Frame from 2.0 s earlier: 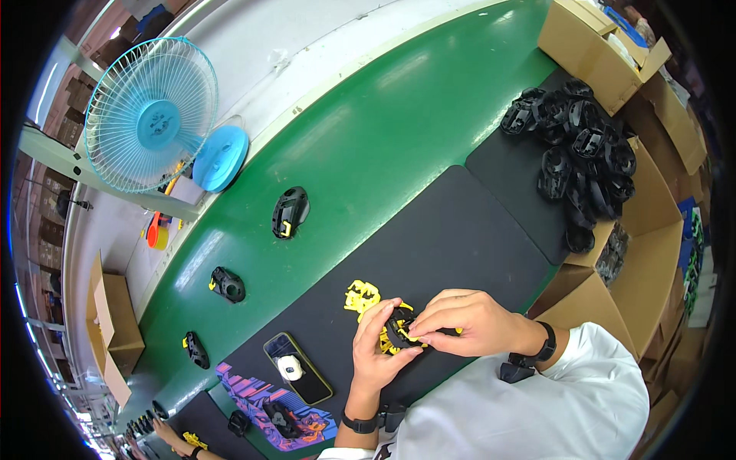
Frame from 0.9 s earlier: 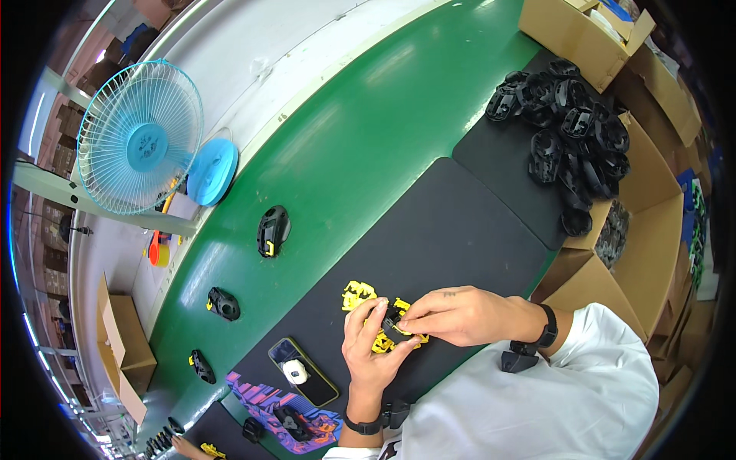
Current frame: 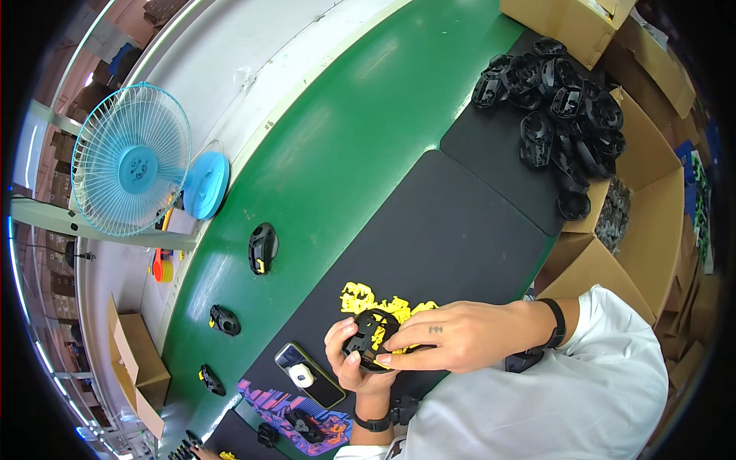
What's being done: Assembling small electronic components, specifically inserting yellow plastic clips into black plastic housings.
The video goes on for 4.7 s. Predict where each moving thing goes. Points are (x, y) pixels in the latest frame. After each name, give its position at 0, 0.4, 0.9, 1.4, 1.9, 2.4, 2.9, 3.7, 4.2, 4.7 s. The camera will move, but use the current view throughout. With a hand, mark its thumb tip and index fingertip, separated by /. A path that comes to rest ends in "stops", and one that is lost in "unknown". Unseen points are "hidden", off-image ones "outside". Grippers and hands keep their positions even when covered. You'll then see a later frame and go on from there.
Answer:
black plastic housing: (373, 339) (384, 327) (437, 245) (306, 233) stops
yellow plastic clip: (381, 362) (396, 340) (431, 212) (339, 178) stops
black plastic housing: (573, 205) (573, 205) (573, 205) (573, 205) (570, 204) (439, 303) (417, 335) (404, 336) (397, 325) (389, 322)
yellow plastic clip: hidden hidden (474, 297) (474, 297) (474, 297) (474, 297) (474, 297) (415, 299) (410, 313) (402, 324)
left hand: (398, 347)/(354, 353) (412, 355)/(344, 314) (347, 346)/(351, 340) (351, 342)/(357, 339) (351, 341)/(358, 339) (439, 344)/(387, 290) (397, 350)/(405, 309) (395, 341)/(375, 311) (419, 333)/(375, 290) (423, 328)/(374, 294)
right hand: (423, 356)/(387, 361) (418, 337)/(382, 293) (458, 262)/(459, 219) (447, 273)/(429, 234) (564, 212)/(574, 197) (497, 271)/(479, 263) (467, 341)/(468, 336) (441, 306)/(430, 291) (430, 315)/(412, 304) (428, 319)/(408, 314)

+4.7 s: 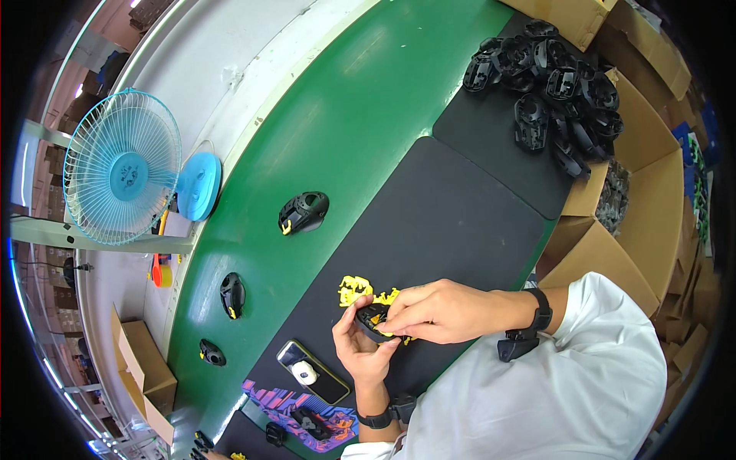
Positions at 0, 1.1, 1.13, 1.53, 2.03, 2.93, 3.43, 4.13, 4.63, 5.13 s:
black plastic housing: (376, 322) (396, 326) (396, 320) (447, 228) (328, 204) stops
yellow plastic clip: (384, 330) (389, 340) (389, 335) (420, 233) (318, 210) stops
black plastic housing: (530, 123) (530, 123) (530, 123) (530, 123) (530, 123) (416, 386) (388, 378) (361, 336) (363, 331) (369, 332)
yellow plastic clip: hidden hidden hidden hidden hidden hidden hidden (355, 330) (371, 344) (377, 345)
left hand: (401, 338)/(353, 306) (399, 346)/(354, 308) (398, 340)/(358, 302) (349, 343)/(348, 339) (351, 341)/(353, 338) (368, 363)/(410, 314) (369, 377)/(390, 342) (374, 357)/(335, 302) (397, 349)/(339, 304) (404, 346)/(345, 307)
right hand: (404, 333)/(383, 328) (420, 341)/(387, 321) (422, 338)/(387, 318) (468, 235)/(467, 202) (441, 212)/(432, 190) (448, 371)/(416, 380) (385, 285)/(368, 288) (393, 334)/(375, 332) (390, 348)/(379, 338) (398, 345)/(382, 342)

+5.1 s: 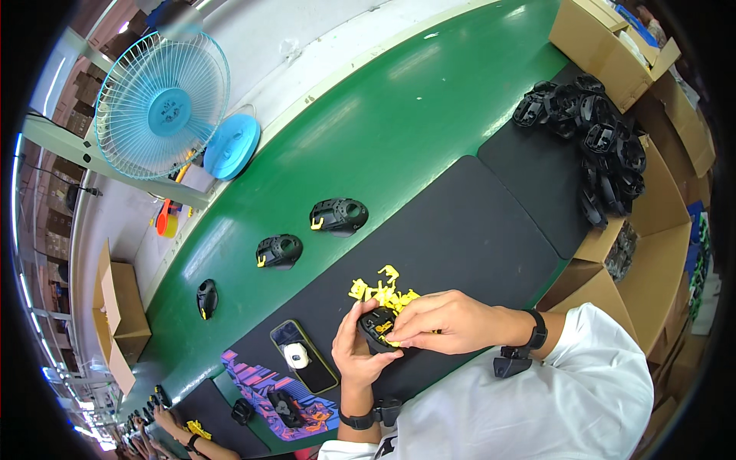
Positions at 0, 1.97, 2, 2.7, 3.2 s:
black plastic housing: (381, 329) (384, 323) (389, 321) (470, 236) (363, 177)
yellow plastic clip: (391, 342) (374, 335) (374, 334) (452, 234) (342, 181)
left hand: (408, 352)/(358, 301) (395, 353)/(349, 293) (391, 353)/(352, 289) (345, 342)/(349, 339) (367, 338)/(371, 337)
right hand: (407, 347)/(392, 342) (407, 349)/(379, 342) (403, 347)/(375, 339) (486, 279)/(491, 273) (536, 329)/(548, 338)

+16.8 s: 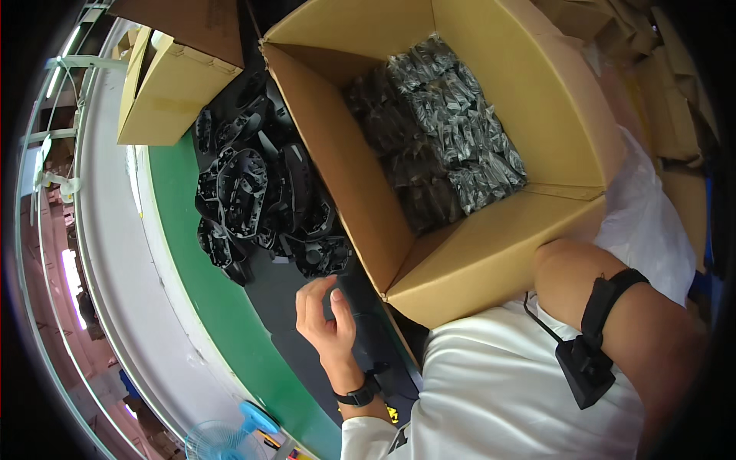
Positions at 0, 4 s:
black plastic housing: (320, 254) (384, 450)
left hand: (334, 288)/(334, 279) (377, 454)/(367, 441)

